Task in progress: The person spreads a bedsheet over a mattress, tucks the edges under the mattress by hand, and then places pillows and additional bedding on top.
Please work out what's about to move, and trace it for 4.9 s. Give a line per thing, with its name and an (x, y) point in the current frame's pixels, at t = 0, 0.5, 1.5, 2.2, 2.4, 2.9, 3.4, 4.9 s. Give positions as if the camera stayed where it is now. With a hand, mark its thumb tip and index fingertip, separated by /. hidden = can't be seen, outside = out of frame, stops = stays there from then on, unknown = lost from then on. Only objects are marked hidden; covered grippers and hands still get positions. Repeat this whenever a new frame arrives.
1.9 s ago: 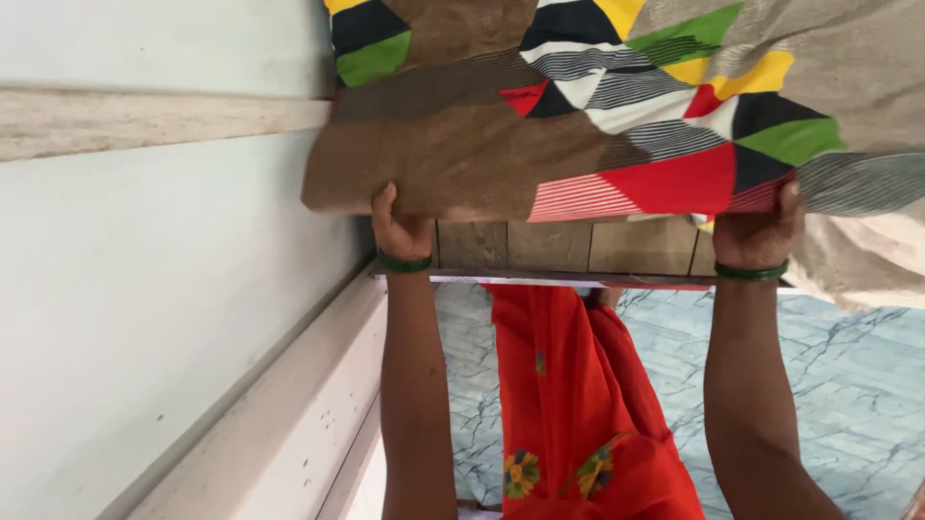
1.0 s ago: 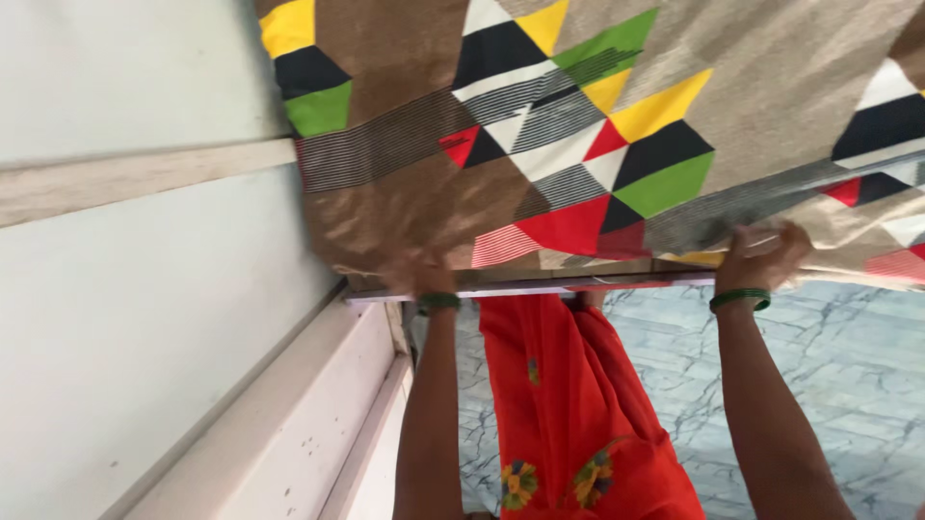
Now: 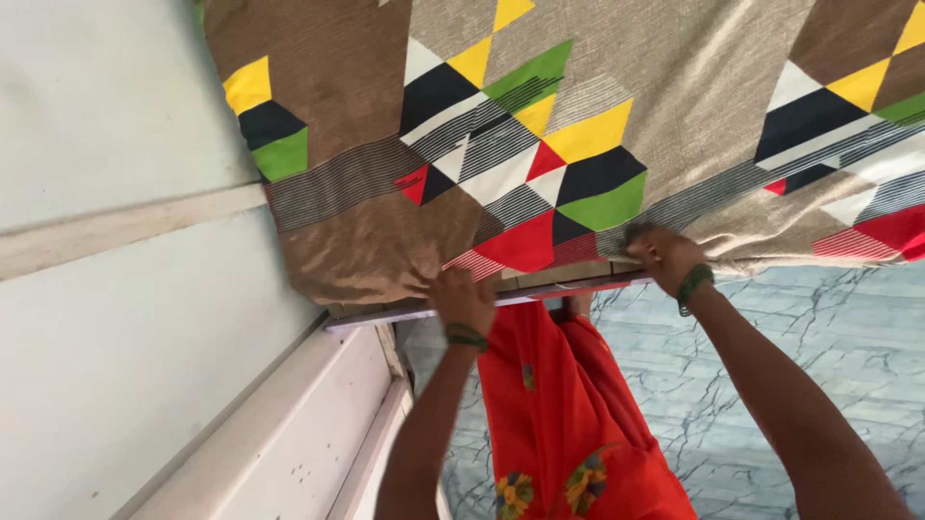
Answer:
brown geometric-patterned bedsheet: (571, 137) (590, 118) (621, 117) (736, 83) (744, 82) (757, 54) (729, 103) (727, 88)
thin covered mattress: (571, 144) (571, 144) (571, 144) (571, 144) (571, 144) (571, 144) (571, 144) (739, 95)
left hand: (484, 281)/(469, 275) (605, 257)/(567, 208) (595, 262)/(557, 210) (711, 229)/(703, 205) (712, 191)/(703, 181) (726, 256)/(720, 246) (710, 290)/(702, 269) (699, 204)/(700, 196)
right hand: (634, 249)/(639, 245) (707, 237)/(746, 174) (731, 214)/(737, 165) outside outside/(924, 103) outside (924, 249)/(918, 230) (903, 186)/(918, 156)

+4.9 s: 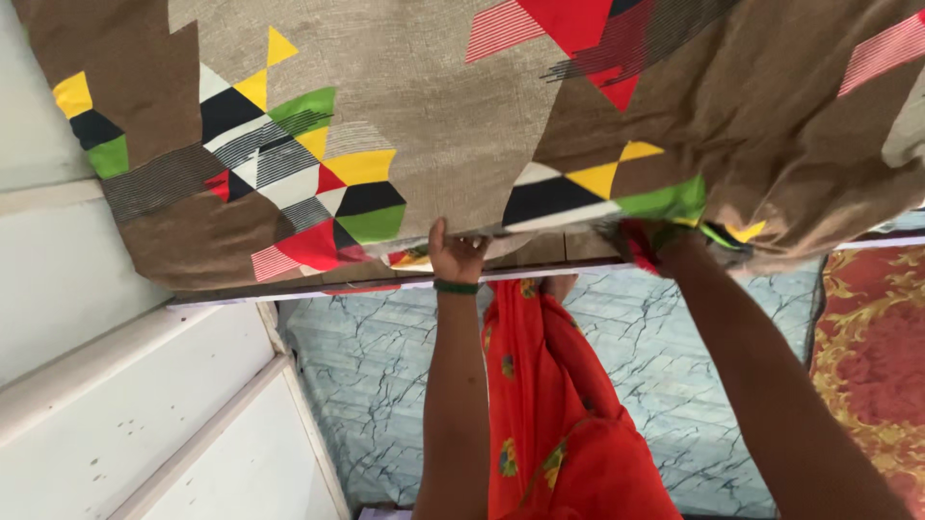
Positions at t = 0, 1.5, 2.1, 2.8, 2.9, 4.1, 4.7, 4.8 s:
brown geometric-patterned bedsheet: (477, 123) (494, 88) (539, 52) (608, 58) (613, 55) (703, 125) (726, 128) (709, 132)
thin covered mattress: (477, 130) (481, 101) (595, 111) stops
left hand: (439, 221)/(457, 213) (501, 256)/(481, 247) (669, 247)/(651, 190) (620, 248)/(637, 208) (621, 248)/(634, 209) (642, 239)/(627, 207) (816, 294)/(810, 263) (811, 302)/(807, 272)
right hand: (630, 217)/(649, 192) (738, 280)/(735, 242) (674, 272)/(672, 256) (730, 268)/(726, 250) (747, 255)/(743, 240) (869, 224)/(878, 173) outside outside

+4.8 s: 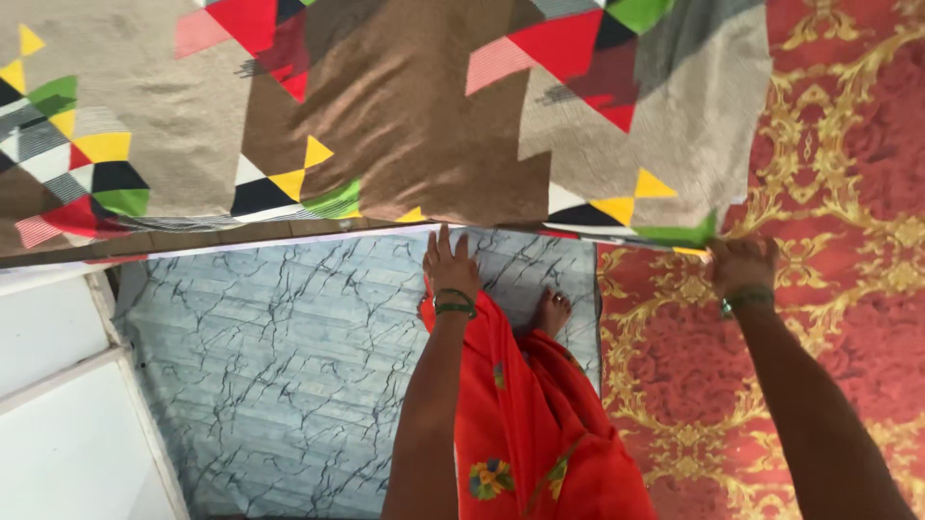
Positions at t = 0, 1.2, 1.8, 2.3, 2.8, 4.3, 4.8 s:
brown geometric-patterned bedsheet: (383, 116) (372, 90) (395, 95) (405, 92) (400, 100) (401, 123) (403, 125)
left hand: (474, 263)/(464, 235) (472, 245)/(474, 236) (485, 236)/(473, 227) (534, 235)/(532, 217) (537, 239)/(533, 227) (399, 149)/(420, 164) (401, 164)/(418, 152)
right hand: (710, 260)/(705, 240) (633, 205)/(650, 190) (748, 166)/(755, 176) (784, 237)/(797, 235) (765, 190)/(770, 189) (522, 212)/(527, 203) (593, 216)/(595, 201)

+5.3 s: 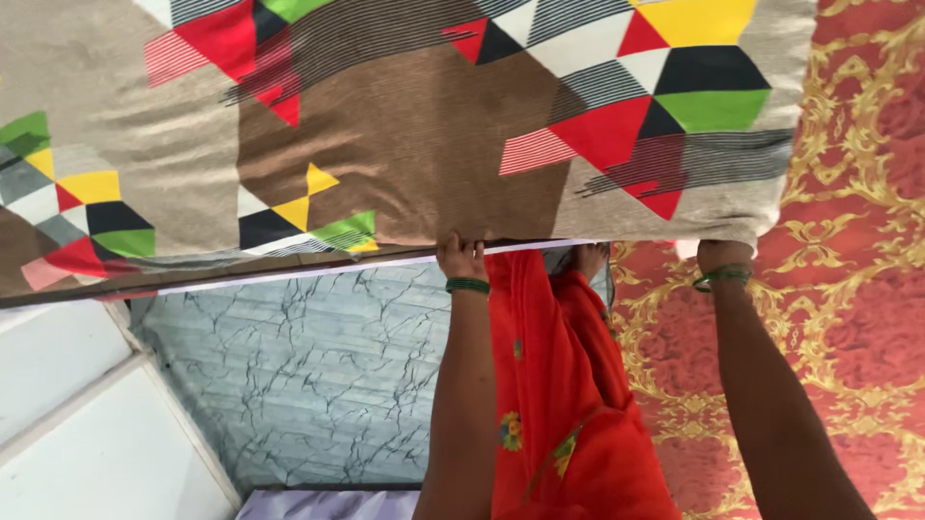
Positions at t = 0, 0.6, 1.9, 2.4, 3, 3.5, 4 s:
brown geometric-patterned bedsheet: (397, 130) (405, 98) outside stops
thin covered mattress: (397, 130) (420, 104) outside stops
left hand: (451, 233)/(443, 232) (637, 182)/(622, 141) (646, 291)/(638, 243) (609, 325)/(580, 271) (621, 295)/(579, 250) (687, 311)/(638, 291) (710, 359)/(661, 346)
right hand: (750, 214)/(732, 202) (661, 183)/(655, 179) (696, 275)/(706, 232) (608, 318)/(593, 263) (623, 267)/(590, 226) (694, 307)/(645, 284) (716, 346)/(664, 330)

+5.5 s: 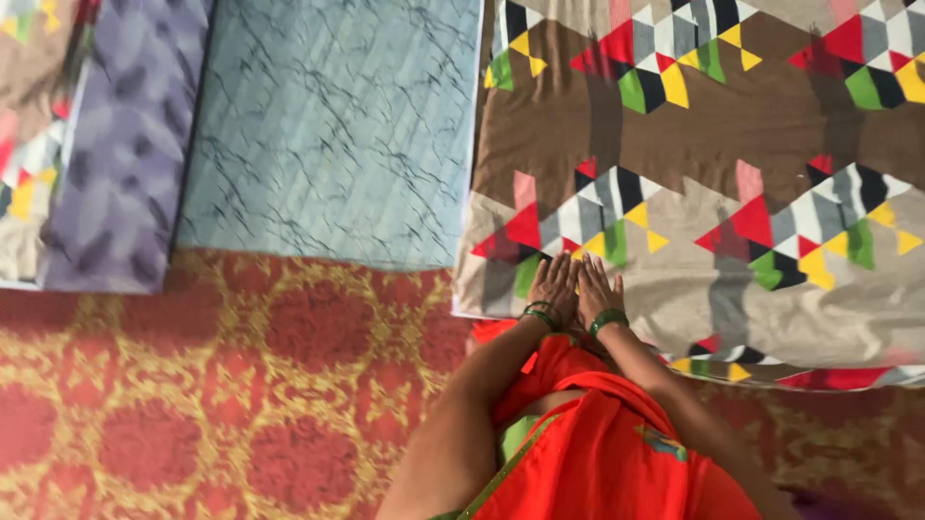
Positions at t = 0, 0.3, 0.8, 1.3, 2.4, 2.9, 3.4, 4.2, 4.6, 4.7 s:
brown geometric-patterned bedsheet: (694, 181) (694, 181) (694, 181) (685, 245) (649, 271) (650, 267) (639, 266) (653, 264) (667, 273) (669, 268)
thin covered mattress: (694, 181) (694, 181) (694, 181) (694, 181) (694, 181) (657, 257) (648, 254) (665, 276) stops
left hand: (578, 291)/(577, 254) (654, 333)/(647, 293) (655, 349)/(646, 318) (599, 355)/(591, 343) (591, 318)/(572, 325) (563, 308)/(567, 333) (578, 281)/(581, 283) (636, 303)/(600, 290) (683, 337)/(673, 299) (685, 341)/(671, 301)
right hand: (579, 302)/(580, 263) (648, 331)/(650, 292) (657, 354)/(650, 318) (660, 367)/(655, 342) (664, 340)/(660, 337) (637, 371)/(631, 361) (654, 335)/(661, 326) (741, 329)/(748, 296) (747, 336)/(745, 304) (746, 339)/(743, 304)

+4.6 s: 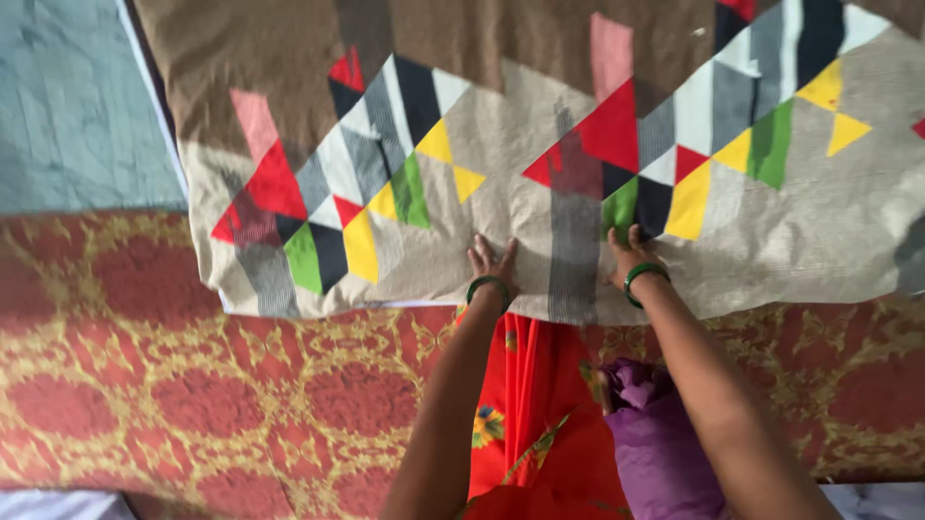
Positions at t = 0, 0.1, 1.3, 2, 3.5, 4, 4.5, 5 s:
brown geometric-patterned bedsheet: (549, 159) (559, 148) (582, 191) (581, 195) (606, 183) (702, 155) (712, 141) (752, 142)
thin covered mattress: (549, 159) (549, 159) (549, 159) (549, 159) (564, 182) (623, 145) (623, 145) (637, 143)
left hand: (520, 291)/(514, 237) (523, 294)/(513, 237) (517, 280)/(507, 235) (588, 341)/(582, 331) (554, 289)/(564, 272) (817, 277)/(819, 259) (766, 319)/(746, 312) (784, 252)/(779, 237)
right hand: (604, 277)/(612, 227) (604, 279)/(610, 226) (696, 267)/(691, 257) (688, 330)/(688, 324) (764, 286)/(775, 296) (891, 277)/(891, 256) (878, 290)/(876, 286) (826, 295)/(816, 282)

